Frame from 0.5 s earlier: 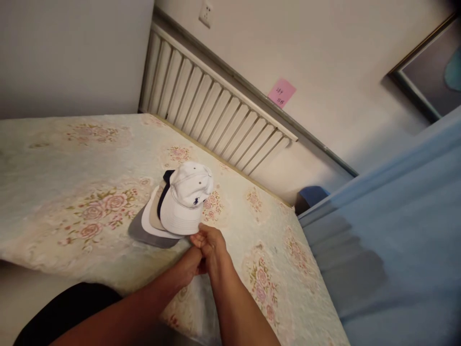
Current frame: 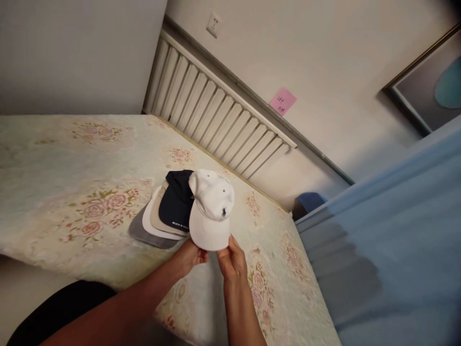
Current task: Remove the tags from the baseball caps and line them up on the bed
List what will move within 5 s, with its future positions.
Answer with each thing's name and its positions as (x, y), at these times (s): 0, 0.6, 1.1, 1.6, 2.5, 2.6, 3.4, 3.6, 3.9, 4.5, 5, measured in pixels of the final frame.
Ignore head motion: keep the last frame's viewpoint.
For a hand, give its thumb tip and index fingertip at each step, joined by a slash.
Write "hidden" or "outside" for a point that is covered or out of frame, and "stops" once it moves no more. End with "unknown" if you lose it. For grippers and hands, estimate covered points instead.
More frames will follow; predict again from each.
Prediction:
white baseball cap: (212, 208) (222, 262) (227, 271) (225, 272) (232, 248) (237, 235) (223, 260) stops
left hand: (211, 237)/(211, 239) (201, 222)/(214, 223) (212, 232)/(216, 230) (213, 238)/(219, 238) (209, 229)/(214, 227) (209, 225)/(213, 221) (222, 249)/(217, 253) (221, 252)/(217, 252) (218, 257)/(219, 252) (221, 260)/(224, 254) (221, 258)/(223, 255)
right hand: (227, 236)/(225, 230) (243, 294)/(240, 280) (252, 293)/(248, 283) (258, 262)/(243, 271) (246, 210)/(249, 211) (260, 205)/(262, 205) (233, 256)/(233, 261) (237, 256)/(237, 255) (231, 254)/(233, 258) (226, 254)/(230, 260) (224, 254)/(227, 260)

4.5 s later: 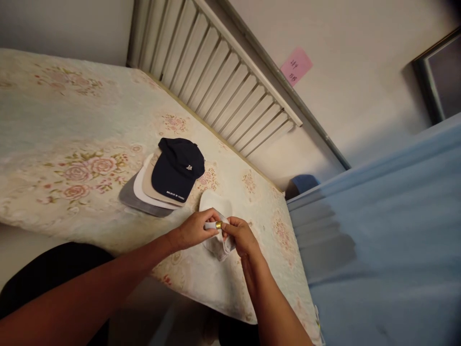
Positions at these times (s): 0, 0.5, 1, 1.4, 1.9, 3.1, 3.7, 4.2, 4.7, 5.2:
left hand: (216, 230)/(218, 224) (216, 228)/(217, 226) (215, 226)/(218, 223) (214, 221)/(217, 217) (215, 224)/(218, 220) (213, 219)/(215, 216) (213, 220)/(215, 216) (216, 223)/(215, 218) stops
right hand: (221, 224)/(224, 230) (219, 225)/(222, 230) (228, 220)/(226, 223) (248, 220)/(245, 215) (240, 226)/(238, 226) (227, 225)/(227, 229) (219, 224)/(220, 229) (216, 222)/(216, 228) (221, 225)/(222, 232) (220, 229)/(217, 227)

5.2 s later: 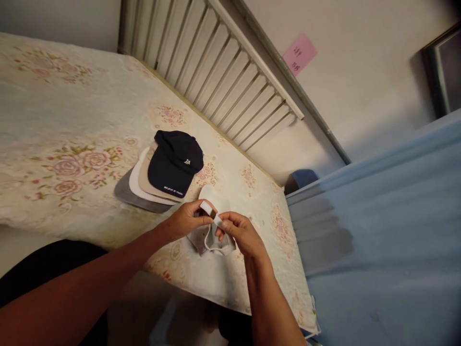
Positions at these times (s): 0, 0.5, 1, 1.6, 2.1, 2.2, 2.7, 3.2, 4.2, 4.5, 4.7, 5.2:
left hand: (215, 219)/(214, 214) (210, 226)/(211, 227) (213, 219)/(214, 225) (213, 227)/(214, 229) (213, 236)/(210, 238) (213, 237)/(209, 239) (215, 238)/(210, 240) (218, 234)/(215, 236) (207, 232)/(204, 234) (206, 234)/(202, 231) (206, 235)/(204, 230) (205, 236)/(209, 230)
right hand: (220, 225)/(216, 223) (238, 237)/(235, 233) (240, 236)/(237, 233) (239, 237)/(237, 236) (233, 239)/(231, 234) (226, 242)/(225, 231) (215, 245)/(213, 234) (221, 242)/(220, 236) (224, 243)/(223, 237) (224, 244)/(223, 237) (223, 244)/(222, 238) (220, 246)/(216, 242)

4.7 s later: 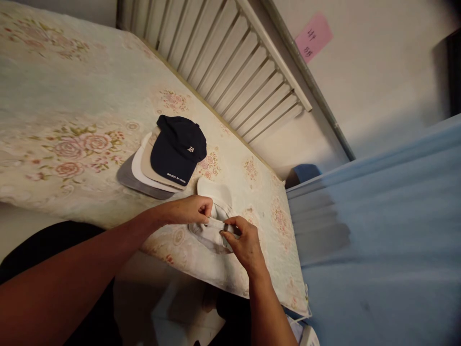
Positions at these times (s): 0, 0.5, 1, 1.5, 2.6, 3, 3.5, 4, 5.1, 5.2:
left hand: (208, 222)/(206, 218) (207, 223)/(211, 218) (207, 224)/(211, 219) (209, 223)/(212, 219) (210, 222)/(218, 220) (212, 223)/(216, 220) (211, 227)/(217, 224) (211, 227)/(216, 224) (213, 224)/(216, 221) (212, 223)/(217, 219)

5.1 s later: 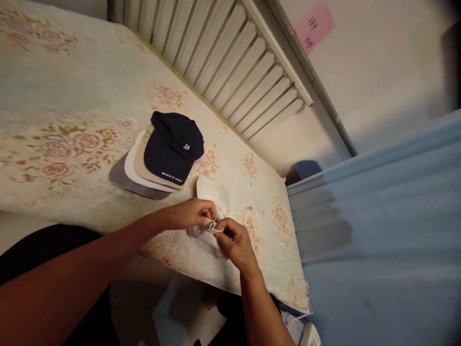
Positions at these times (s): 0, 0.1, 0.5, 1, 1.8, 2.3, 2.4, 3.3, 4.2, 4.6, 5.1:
white baseball cap: (212, 220) (212, 221) (221, 224) (234, 232) (226, 246) (231, 250) (234, 251) (229, 247) (224, 244) stops
left hand: (210, 225)/(214, 221) (209, 223)/(214, 220) (212, 215)/(217, 212) (228, 239)/(231, 237) (234, 262)/(233, 255) (247, 279)/(246, 269) (247, 270)/(247, 261) (246, 264)/(243, 255) (239, 262)/(234, 249) (242, 264)/(235, 250) (236, 263)/(231, 260)
right hand: (216, 235)/(216, 233) (216, 234)/(218, 234) (229, 236)/(232, 235) (240, 254)/(241, 255) (250, 263)/(245, 266) (250, 270)/(247, 274) (254, 270)/(251, 273) (247, 262)/(246, 261) (242, 259)/(239, 261) stops

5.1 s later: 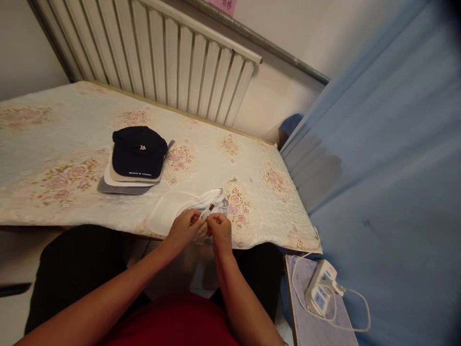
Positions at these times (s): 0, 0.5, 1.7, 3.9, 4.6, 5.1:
white baseball cap: (187, 209) (189, 208) (188, 210) (209, 246) (210, 240) (203, 229)
left hand: (203, 220)/(201, 220) (203, 222)/(209, 220) (211, 227)/(219, 227) (204, 196)/(218, 197) (198, 200)/(202, 199) (187, 186)/(201, 187)

